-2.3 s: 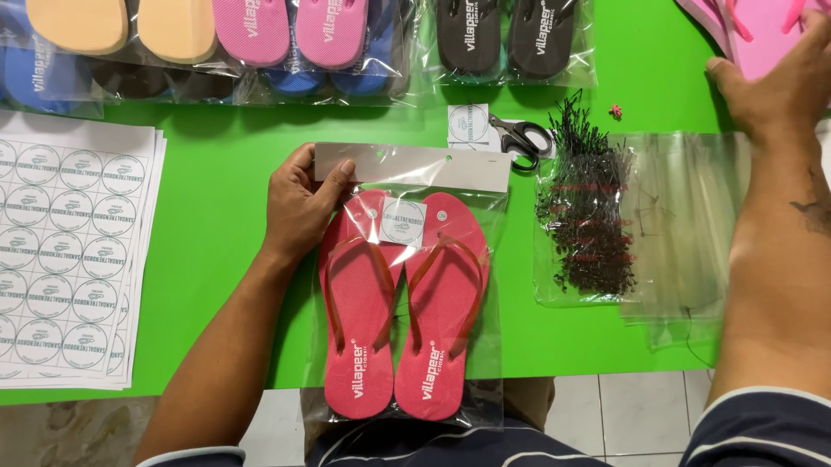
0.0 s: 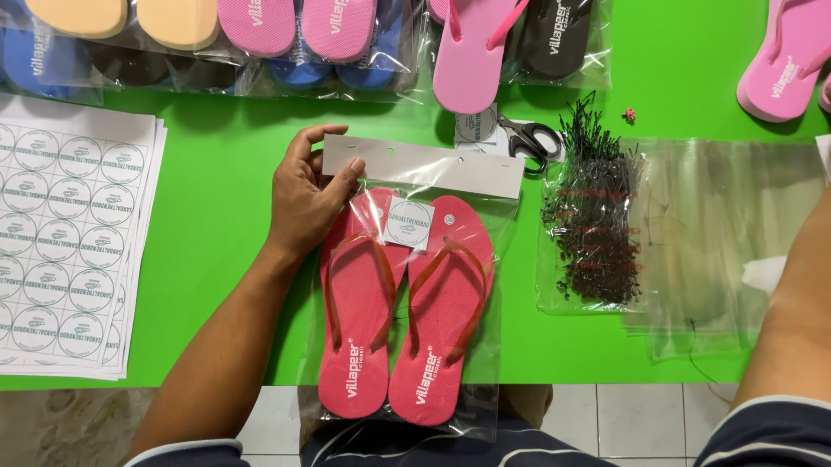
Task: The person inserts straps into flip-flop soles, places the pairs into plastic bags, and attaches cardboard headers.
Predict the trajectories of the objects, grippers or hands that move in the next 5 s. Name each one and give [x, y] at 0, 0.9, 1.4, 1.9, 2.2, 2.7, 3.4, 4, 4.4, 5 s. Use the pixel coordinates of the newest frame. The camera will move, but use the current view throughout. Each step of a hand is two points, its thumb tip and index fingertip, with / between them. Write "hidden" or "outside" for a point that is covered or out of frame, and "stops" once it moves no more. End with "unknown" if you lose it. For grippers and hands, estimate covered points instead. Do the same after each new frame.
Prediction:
bagged pair of red flip-flops: [405, 292] [410, 289] [417, 286] [411, 282] [411, 282] [412, 293] [690, 137] [746, 9] [739, 58] [739, 58]
pink flip-flop with pale pink flower: hidden [793, 32] [790, 97] [784, 207] [784, 207] [784, 207] [784, 207] [784, 207] [784, 207] outside
pink flip-flop with Villapeer logo: [789, 54] [754, 84] [774, 140] [798, 212] stops
left hand: [359, 163]/[343, 128] [367, 162]/[351, 132] [362, 162]/[343, 137] [297, 217]/[280, 193] [264, 376]/[291, 394] [379, 412]/[371, 396] [589, 242]/[578, 210] [684, 80]/[651, 53] [511, 171]/[516, 136] [458, 178]/[457, 148]

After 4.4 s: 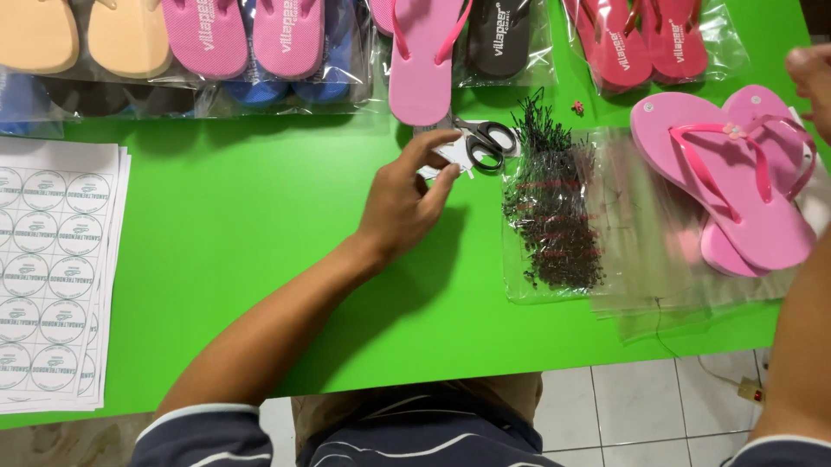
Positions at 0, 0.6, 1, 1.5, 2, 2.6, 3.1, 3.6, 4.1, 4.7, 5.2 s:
pink flip-flop with green flower: [423, 39] [423, 39] [423, 39] [423, 39] [423, 39] [423, 39] [423, 39] [385, 96] [365, 105] [365, 107] [350, 122]
pink flip-flop with pale pink flower: [721, 179] [717, 70] [535, 51] [535, 51] [535, 51] [535, 51] [535, 51] [535, 51] [614, 36] [646, 29] [539, 57]
pink flip-flop with Villapeer logo: [760, 169] [760, 169] [760, 169] [756, 158] [685, 117] [566, 47] [549, 48] stops
left hand: [460, 170]/[460, 136] [411, 181]/[407, 152] [407, 177]/[401, 147] [409, 175]/[407, 147] [407, 174]/[401, 146] [407, 172]/[401, 145] [403, 169]/[395, 141] [391, 154]/[371, 126] [372, 143]/[362, 128] [376, 144]/[364, 127] [339, 144]/[352, 133]
right hand: [798, 32]/[793, 38] [718, 115]/[791, 71] [659, 4]/outside [739, 160]/[779, 164] unknown

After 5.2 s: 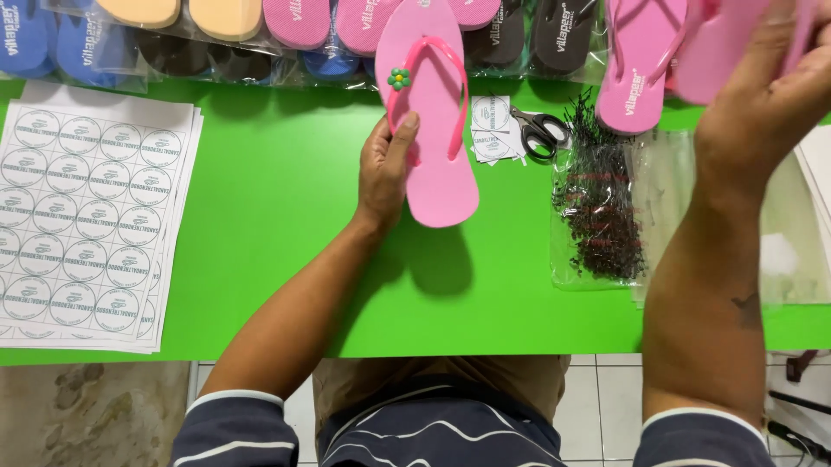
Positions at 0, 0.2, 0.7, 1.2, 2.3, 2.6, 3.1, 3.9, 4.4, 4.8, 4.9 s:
pink flip-flop with green flower: [427, 104] [377, 106] [377, 115] [390, 147] [399, 185] [430, 212] [435, 215] [396, 237] stops
pink flip-flop with pale pink flower: [633, 49] [576, 54] [460, 73] [433, 104] [457, 81] [502, 70] [504, 67] [409, 167] [420, 146] [449, 141] [448, 137]
left hand: [418, 122]/[425, 115] [397, 143]/[380, 129] [337, 108]/[369, 132] [355, 141]/[357, 151] [392, 124]/[393, 136] [422, 149]/[416, 185] [432, 162]/[419, 185] [377, 160]/[358, 81] [381, 146]/[377, 124] [385, 151]/[390, 141] [384, 150]/[387, 140]

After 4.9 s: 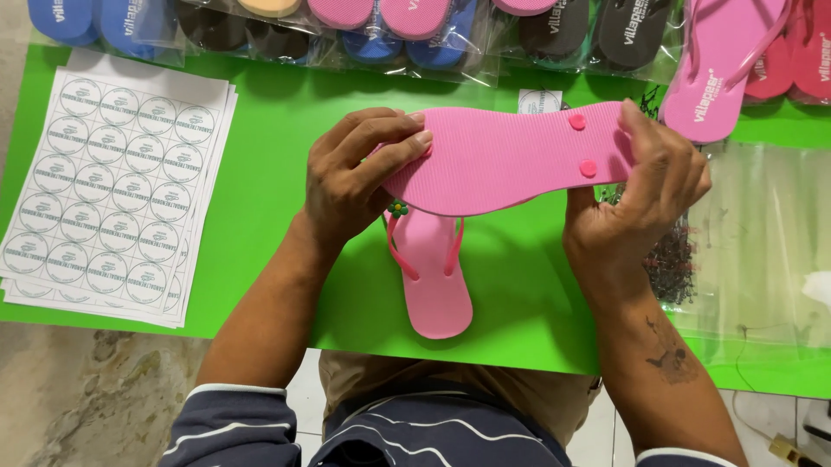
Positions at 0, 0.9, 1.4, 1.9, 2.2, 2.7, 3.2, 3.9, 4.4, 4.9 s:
pink flip-flop with green flower: [428, 246] [428, 246] [428, 246] [433, 238] [417, 209] [408, 213] [451, 234] [447, 249] [394, 201] [412, 217]
pink flip-flop with pale pink flower: [506, 158] [506, 149] [496, 155] [571, 103] [573, 101] [561, 115] [490, 175] [489, 167] [493, 190] [491, 197]
left hand: [424, 150]/[429, 139] [424, 140]/[433, 129] [438, 158]/[447, 123] [439, 160]/[398, 155] [390, 98]/[405, 114] [381, 92]/[403, 113] [423, 114]/[422, 136] [461, 153]/[451, 147] [386, 122]/[374, 111] [397, 130]/[389, 120]
right hand: [574, 161]/[622, 115] [611, 137]/[595, 111] [549, 161]/[567, 129] [593, 142]/[638, 99] [593, 145]/[622, 109] [580, 151]/[608, 111] [493, 185]/[489, 160] [490, 183]/[493, 172] [526, 172]/[540, 143] [508, 178]/[536, 154]

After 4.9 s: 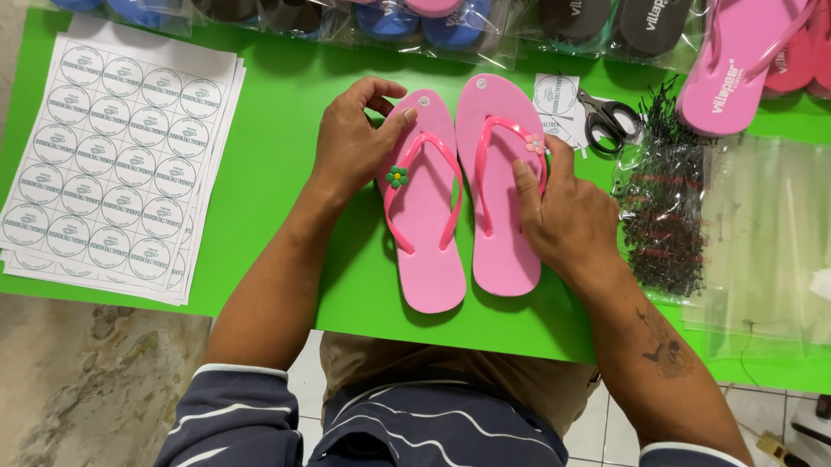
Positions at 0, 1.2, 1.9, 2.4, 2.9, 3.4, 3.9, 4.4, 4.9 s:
pink flip-flop with green flower: [423, 201] [426, 194] [419, 190] [422, 195] [429, 211] [498, 192] stops
pink flip-flop with pale pink flower: [503, 184] [498, 190] [493, 191] [492, 194] [494, 196] [512, 209] stops
left hand: [411, 111]/[403, 100] [441, 228]/[432, 87] [437, 228]/[431, 91] [439, 227]/[436, 93] [435, 225]/[438, 88] [456, 146]/[459, 72] [490, 98]/[503, 91] [622, 108]/[630, 86] [604, 91]/[625, 90]
right hand: [524, 163]/[551, 140] [499, 243]/[516, 117] [491, 246]/[487, 109] [489, 246]/[484, 112] [494, 243]/[509, 109] [746, 113]/[744, 108] [675, 136]/[687, 141] [675, 136]/[691, 149] [688, 134]/[702, 148]

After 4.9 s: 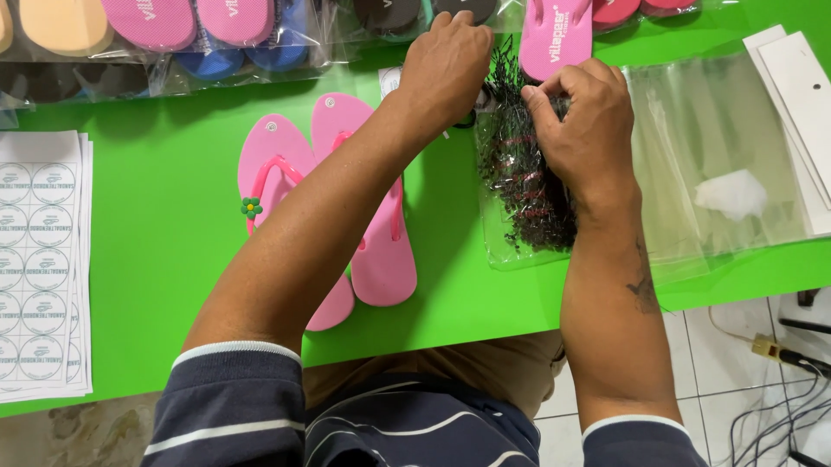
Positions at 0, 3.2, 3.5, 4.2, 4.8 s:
thin black tag string: hidden hidden [379, 32] [352, 182] [417, 134]
right hand: [529, 89]/[545, 99] [493, 121]/[515, 105] [493, 120]/[513, 104] [368, 189]/[363, 195] [450, 126]/[435, 134]

